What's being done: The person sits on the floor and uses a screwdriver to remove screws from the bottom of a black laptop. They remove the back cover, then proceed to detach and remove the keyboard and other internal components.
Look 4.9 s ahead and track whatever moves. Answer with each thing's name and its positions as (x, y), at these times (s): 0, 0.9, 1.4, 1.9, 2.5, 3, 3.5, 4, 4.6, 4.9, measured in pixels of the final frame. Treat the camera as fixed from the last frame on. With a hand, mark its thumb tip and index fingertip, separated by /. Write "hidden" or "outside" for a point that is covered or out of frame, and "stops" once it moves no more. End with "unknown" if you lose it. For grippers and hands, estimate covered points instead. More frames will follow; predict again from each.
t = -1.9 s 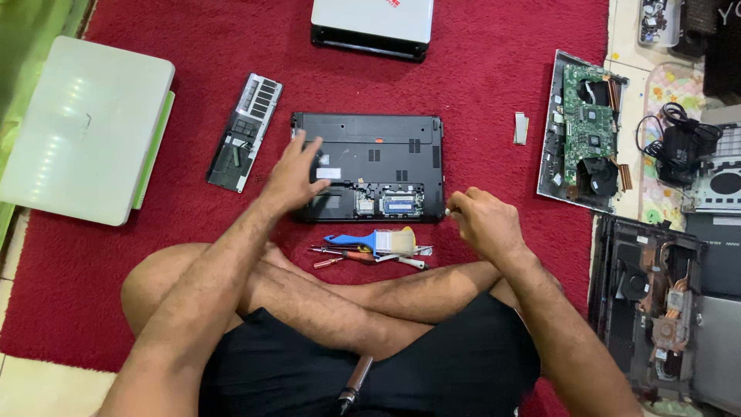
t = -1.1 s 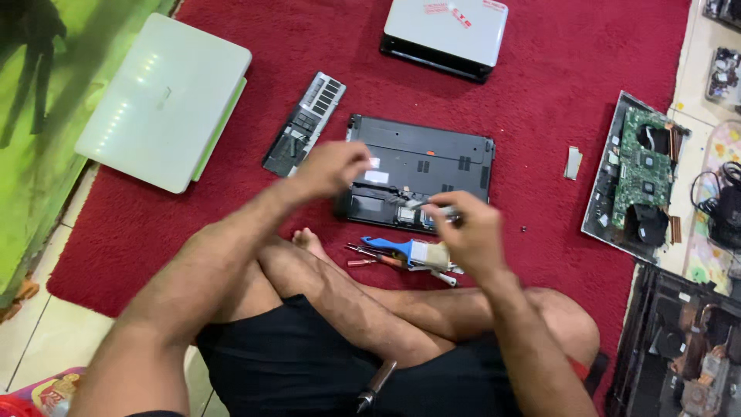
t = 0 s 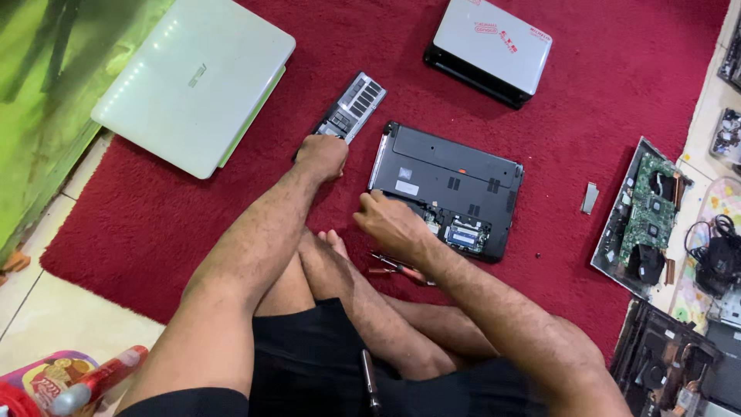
black and silver screwdriver: hidden hidden hidden hidden (366, 210) (442, 200) (483, 248) (456, 289) (450, 277) (494, 259)
black laptop battery: (455, 155) (455, 155) (455, 155) (455, 155) (455, 155) (455, 155) (455, 155) (455, 155) (459, 158) (436, 151)
left hand: (337, 174)/(334, 172) (363, 187)/(360, 183) (363, 193)/(361, 188) (359, 199)/(361, 195) (357, 213)/(362, 206) (349, 161)/(346, 165) (338, 178)/(341, 166) (363, 161)/(366, 156) (454, 150)/(432, 137) (440, 151)/(404, 153)
right hand: (367, 226)/(366, 223) (366, 221)/(362, 213) (373, 222)/(363, 210) (368, 222)/(358, 208) (373, 216)/(371, 211) (427, 196)/(432, 193) (474, 267)/(482, 244) (455, 251)/(437, 249) (459, 244)/(444, 238) (489, 241)/(472, 236)

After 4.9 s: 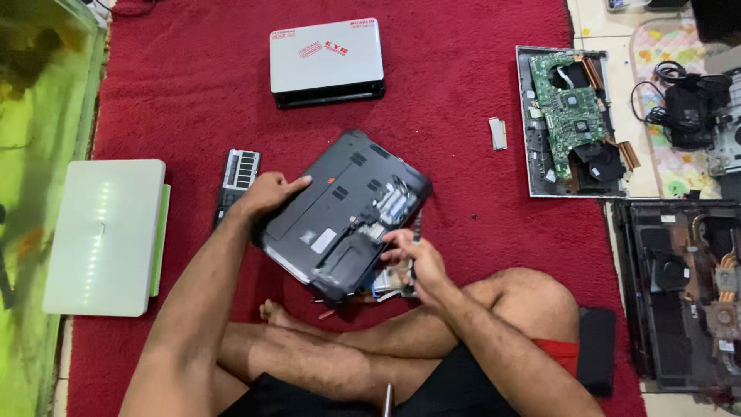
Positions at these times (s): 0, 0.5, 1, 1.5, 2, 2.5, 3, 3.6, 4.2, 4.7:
black laptop: (340, 215) (341, 198) (359, 201) stops
black and silver screwdriver: (415, 249) (477, 187) (430, 205) (417, 209) (422, 203) (379, 228) (375, 235) (415, 211) (392, 214) (317, 257)
black laptop battery: (313, 182) (299, 209) (362, 238) (373, 234) (373, 234) (357, 242) (357, 249) (223, 186) (232, 191) (224, 209)
left hand: (312, 182)/(288, 199) (316, 207)/(304, 218) (397, 233)/(393, 238) (347, 229)/(351, 223) (354, 236)/(354, 226) (349, 227)/(350, 225) (355, 264)/(359, 243) (231, 214)/(204, 205) (234, 220)/(205, 202) (269, 238)/(279, 242)
right hand: (398, 236)/(385, 238) (461, 184)/(450, 179) (427, 211)/(432, 193) (413, 219)/(415, 206) (417, 211)/(421, 199) (380, 250)/(375, 225) (374, 251)/(377, 243) (414, 221)/(409, 193) (394, 208)/(396, 208) (315, 261)/(311, 256)

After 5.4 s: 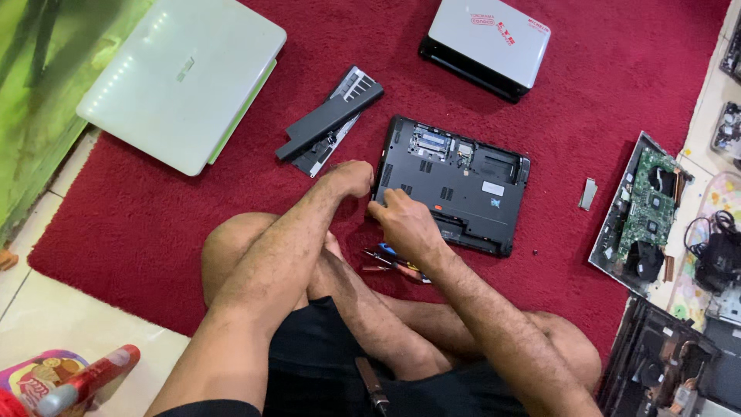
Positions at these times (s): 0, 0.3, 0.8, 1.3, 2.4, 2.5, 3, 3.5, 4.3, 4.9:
black and silver screwdriver: hidden hidden hidden hidden (378, 206) (380, 197) hidden hidden hidden (390, 195)
left hand: (363, 190)/(371, 191) (368, 191)/(368, 191) (369, 192)/(369, 190) (368, 192)/(370, 193) (359, 214)/(363, 208) (366, 214)/(369, 206) (362, 209)/(362, 208) (355, 210)/(359, 207) (358, 213)/(360, 210) (353, 185)/(354, 187)
right hand: (378, 212)/(376, 214) (375, 211)/(375, 215) (372, 208)/(367, 206) (372, 213)/(363, 208) (384, 205)/(382, 204) (385, 198)/(387, 196) (378, 211)/(382, 210) (377, 217)/(368, 206) (378, 219)/(370, 210) (387, 195)/(394, 192)

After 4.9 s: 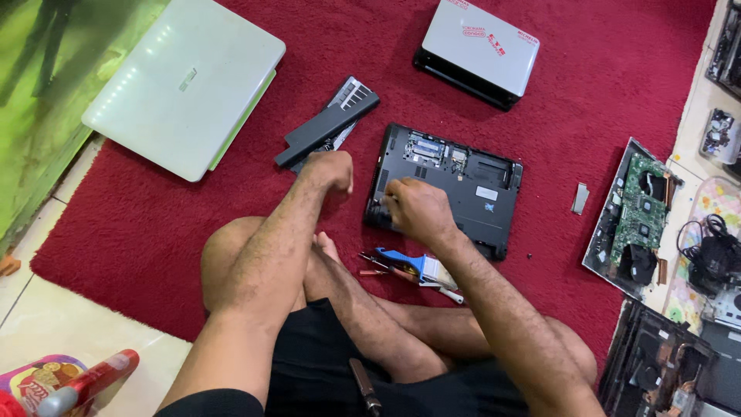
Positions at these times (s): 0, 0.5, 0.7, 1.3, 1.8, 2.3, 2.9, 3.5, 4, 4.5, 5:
black and silver screwdriver: (388, 200) hidden hidden hidden hidden hidden (377, 206) (399, 217) (398, 220) hidden hidden
left hand: (352, 192)/(353, 194) (317, 162)/(312, 156) (317, 170)/(316, 168) (320, 168)/(319, 167) (365, 193)/(365, 192) (363, 208)/(364, 201) (364, 211)/(368, 204) (336, 164)/(329, 166) (325, 170)/(319, 166) (345, 173)/(330, 165) (370, 187)/(364, 188)
right hand: (385, 200)/(391, 198) (382, 207)/(380, 205) (380, 202)/(383, 207) (377, 204)/(381, 203) (379, 216)/(368, 196) (384, 221)/(372, 200) (384, 207)/(380, 201) (398, 215)/(402, 216) (397, 221)/(405, 220) (395, 223)/(403, 223) (390, 230)/(390, 233)

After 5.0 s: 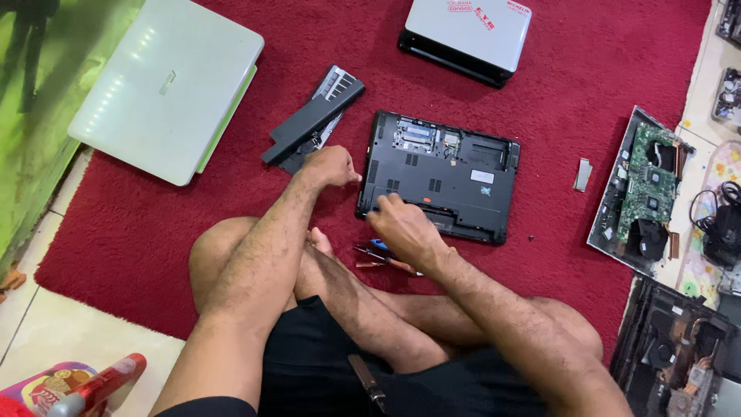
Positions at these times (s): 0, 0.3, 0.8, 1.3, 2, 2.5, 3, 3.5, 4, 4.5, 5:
black and silver screwdriver: hidden hidden hidden hidden (386, 207) (421, 199) (435, 205) (426, 207) hidden hidden hidden
left hand: (359, 178)/(353, 179) (352, 134)/(350, 153) (339, 154)/(360, 122) (375, 160)/(375, 156) (370, 201)/(376, 196) (379, 203)/(378, 199) (339, 158)/(327, 160) (316, 155)/(309, 155) (328, 163)/(316, 161) (370, 176)/(362, 175) (376, 177)/(373, 176)
right hand: (380, 221)/(381, 224) (381, 218)/(375, 215) (381, 220)/(378, 210) (389, 226)/(379, 211) (388, 219)/(387, 213) (416, 197)/(420, 196) (433, 203)/(438, 206) (426, 208)/(431, 209) (423, 206)/(416, 197) stops

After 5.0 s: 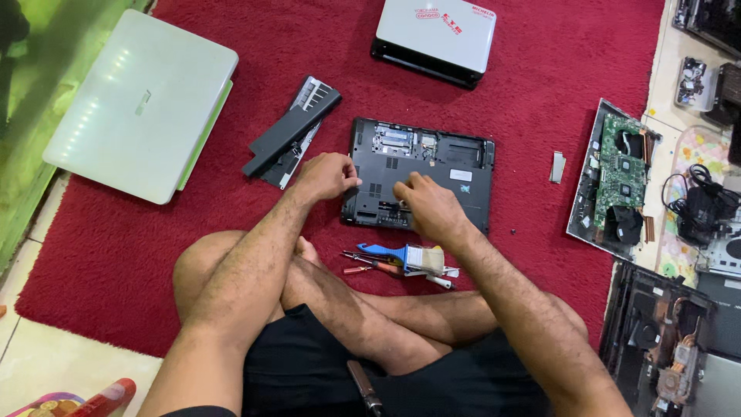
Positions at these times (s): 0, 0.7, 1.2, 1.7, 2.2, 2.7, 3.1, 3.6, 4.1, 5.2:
black and silver screwdriver: hidden (432, 204) (429, 223) (421, 229) hidden hidden hidden (443, 217) (494, 230) (490, 234)
left hand: (358, 182)/(355, 182) (386, 204)/(385, 202) (323, 165)/(324, 169) (300, 159)/(301, 164) (301, 173)/(307, 170) (348, 176)/(355, 169) (376, 202)/(380, 196) (400, 221)/(404, 218) (368, 172)/(365, 176) (302, 163)/(306, 166)
right hand: (409, 208)/(400, 199) (429, 200)/(430, 201) (429, 224)/(434, 226) (424, 230)/(430, 233) (423, 231)/(417, 219) (427, 229)/(419, 220) (426, 229)/(420, 222) (443, 223)/(441, 216) (492, 229)/(494, 226) (490, 236)/(498, 238)

